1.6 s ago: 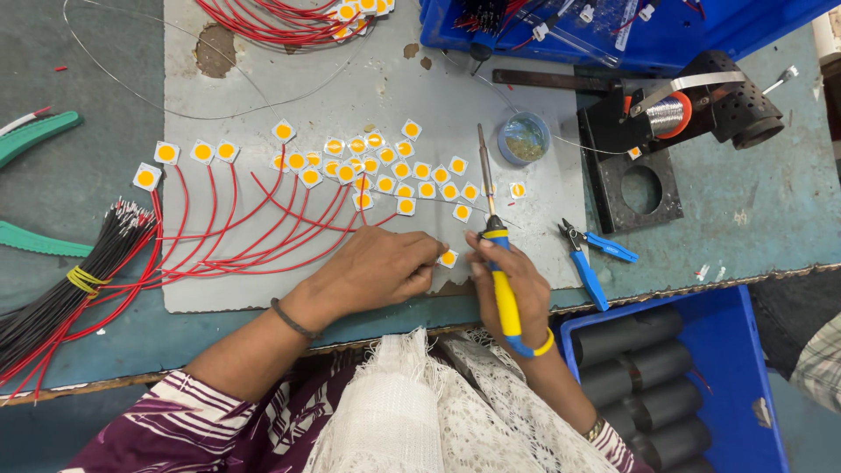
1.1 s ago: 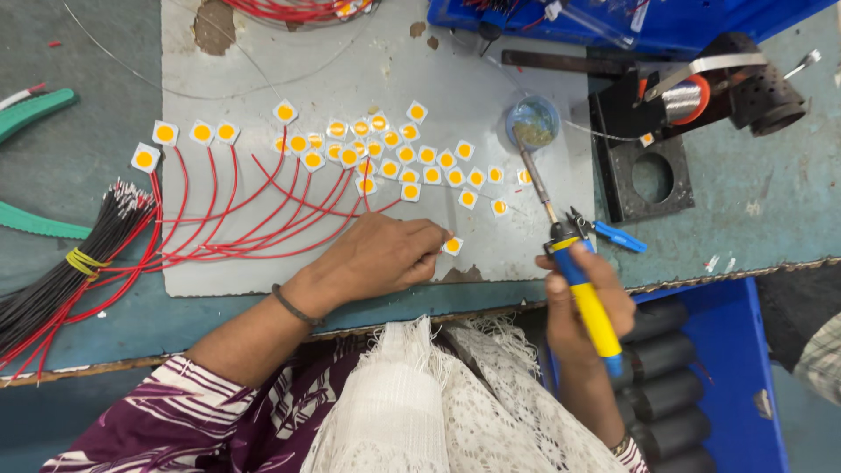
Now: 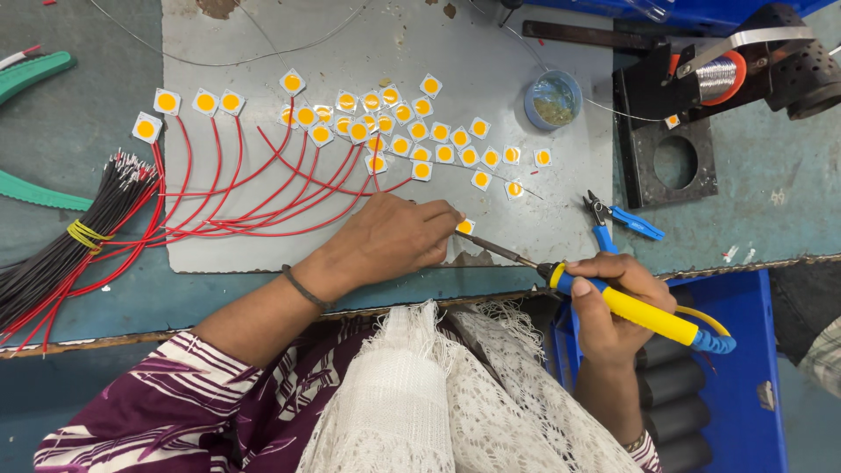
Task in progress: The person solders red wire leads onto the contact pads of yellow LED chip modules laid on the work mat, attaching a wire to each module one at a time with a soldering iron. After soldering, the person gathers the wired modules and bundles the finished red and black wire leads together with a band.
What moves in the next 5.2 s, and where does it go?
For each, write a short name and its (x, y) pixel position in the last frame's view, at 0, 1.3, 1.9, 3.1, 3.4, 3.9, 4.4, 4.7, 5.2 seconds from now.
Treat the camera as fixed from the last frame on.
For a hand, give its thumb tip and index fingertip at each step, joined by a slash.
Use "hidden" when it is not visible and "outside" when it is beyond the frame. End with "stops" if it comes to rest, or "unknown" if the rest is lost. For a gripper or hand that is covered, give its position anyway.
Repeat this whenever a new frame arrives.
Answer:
yellow and blue soldering iron: (602, 296) (596, 302) outside (819, 177) stops
yellow LED module with red lead: (464, 226) (467, 227) (455, 231) (204, 139) (133, 134) (92, 96) (167, 122) hidden hidden
small bunch of LED modules with red leads: (243, 171) (243, 171) (243, 171) (243, 171) (243, 171) (243, 171) (243, 171) (241, 171) (270, 167)
left hand: (442, 240)/(451, 223) (444, 241)/(448, 227) (434, 246)/(436, 236) (202, 185)/(203, 193) (134, 185)/(136, 191) (89, 133)/(87, 152) (170, 150)/(146, 148) (156, 139)/(156, 137) (255, 122)/(234, 119)
right hand: (578, 279)/(577, 267) (573, 279)/(572, 268) outside (486, 208)/(486, 193) (392, 199)/(375, 192) (383, 181)/(358, 171) (352, 245)/(331, 242) (361, 244)/(339, 246) (364, 247)/(345, 244)

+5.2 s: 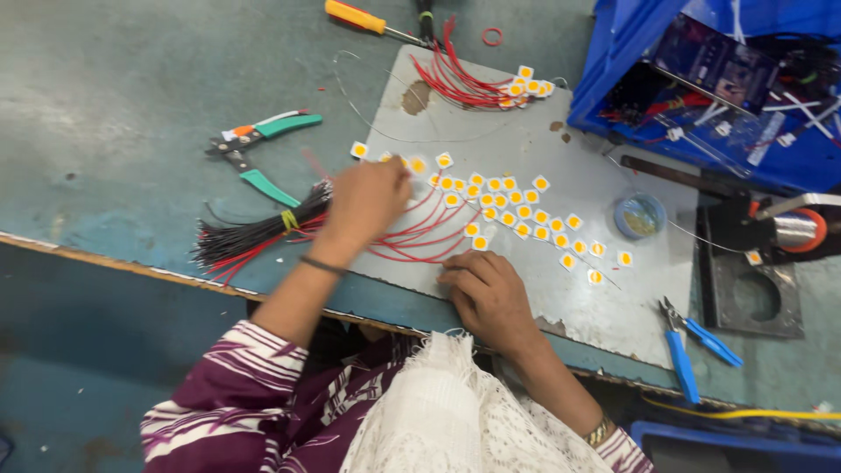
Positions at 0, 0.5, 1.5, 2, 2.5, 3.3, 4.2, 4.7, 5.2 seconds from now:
small bunch of LED modules with red leads: (407, 210) (425, 217) (430, 197) hidden hidden hidden hidden hidden hidden
cluster of loose yellow LED modules: (526, 213) (526, 213) (526, 213) (526, 213) (526, 213) (524, 217) (548, 268) (549, 276) (541, 278)
long thin silver solder wire: (407, 139) (407, 139) (407, 139) (407, 139) hidden hidden (414, 204) (413, 201) (411, 208)
short thin silver solder wire: (578, 258) (578, 258) (578, 258) (578, 258) (494, 214) hidden (622, 197) (635, 197) (613, 199)
left hand: (407, 178)/(393, 174) (452, 266)/(402, 212) (397, 212)/(396, 201) unknown
right hand: (455, 289)/(444, 280) (456, 288)/(450, 281) (465, 278)/(459, 278) (463, 279)/(457, 277) (499, 252)/(495, 238) (585, 186)/(601, 173) (655, 232)/(680, 229) (666, 230)/(691, 228) (686, 242)/(713, 244)

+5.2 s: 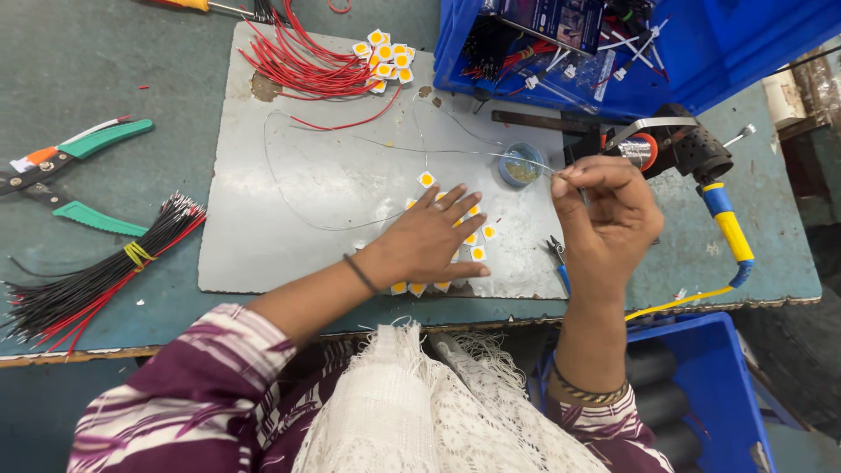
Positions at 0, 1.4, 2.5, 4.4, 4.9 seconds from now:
long thin silver solder wire: (292, 204) (239, 175) (126, 47) (553, 61) (568, 270)
short thin silver solder wire: (480, 154) (449, 165) hidden hidden hidden
left hand: (487, 275)/(483, 215) (362, 220)/(359, 215) (258, 144)/(245, 135) unknown
right hand: (554, 181)/(575, 178) (516, 183)/(530, 176) (430, 94)/(428, 101) (635, 93)/(626, 106) (621, 235)/(614, 230)

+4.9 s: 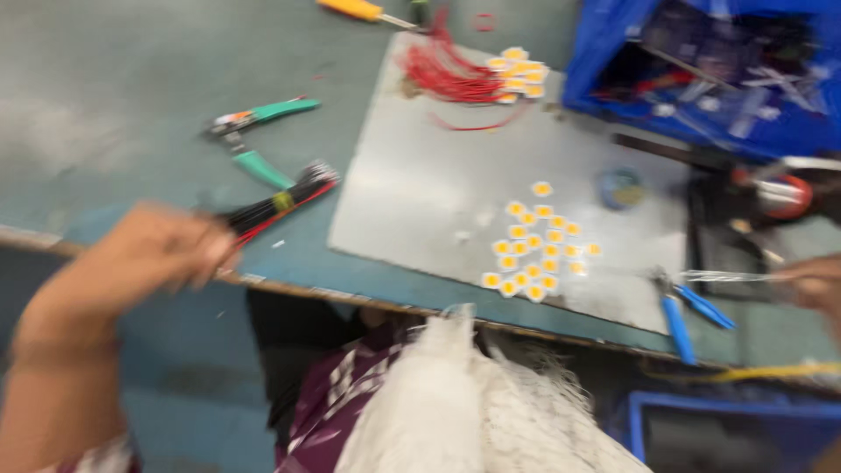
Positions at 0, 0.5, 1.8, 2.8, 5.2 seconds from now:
long thin silver solder wire: (716, 276) (519, 347) (604, 317) (610, 316) (600, 381)
right hand: (749, 280)/(742, 273) (588, 355)/(583, 343) (616, 321)/(617, 318) (620, 318)/(622, 309) outside

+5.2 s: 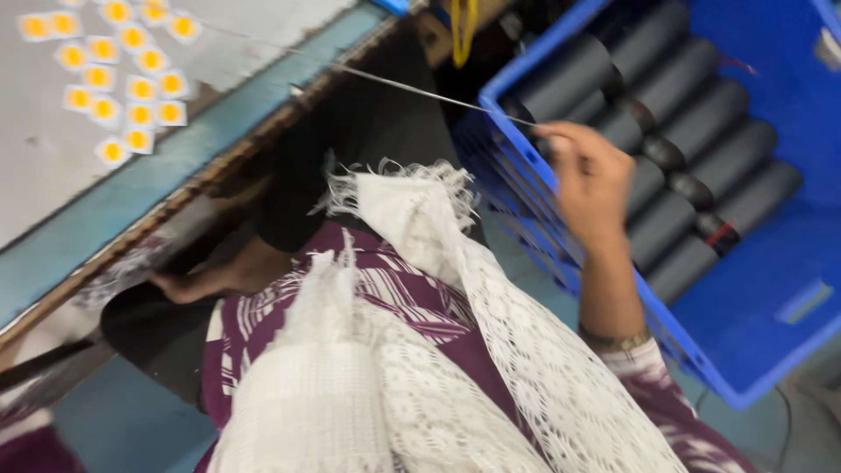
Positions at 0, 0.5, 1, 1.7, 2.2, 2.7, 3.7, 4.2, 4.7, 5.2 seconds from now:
cluster of loose yellow LED modules: (118, 72) (118, 72) (118, 72) (118, 72) (118, 72) (118, 72) (118, 72) (118, 72) outside outside
long thin silver solder wire: (420, 92) (394, 106) (492, 133) hidden hidden hidden hidden hidden hidden hidden
right hand: (559, 136)/(546, 130) (527, 78)/(512, 76) (560, 115)/(563, 113) outside outside outside (82, 228)/(80, 216) (113, 184)/(107, 174) (191, 148)/(131, 123) (140, 130)/(89, 117)

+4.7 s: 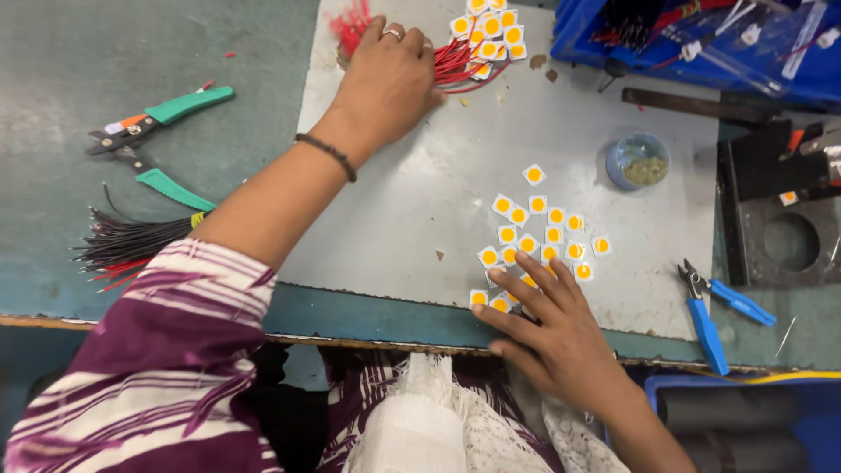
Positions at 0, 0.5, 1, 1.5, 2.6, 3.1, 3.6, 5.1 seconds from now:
banded bundle of black and red wires: (164, 236) (164, 236) (164, 236) (164, 236) (230, 219) (205, 225) (292, 232) (352, 278)
thick bunch of LED modules with red leads: (447, 60) (396, 132) (410, 191) (418, 203) (499, 240) stops
cluster of loose yellow LED modules: (536, 247) (535, 240) (541, 179) (559, 191) stops
left hand: (441, 98)/(421, 50) (363, 168)/(364, 164) (418, 228)/(403, 214) (419, 136)/(426, 104) (262, 237)/(244, 215) (208, 251)/(190, 213) (282, 260)/(268, 213) (360, 271)/(362, 261)
right hand: (494, 348)/(480, 312) (469, 305)/(455, 283) (511, 198)/(501, 181) (412, 243)/(417, 195) (503, 471)/outside unknown

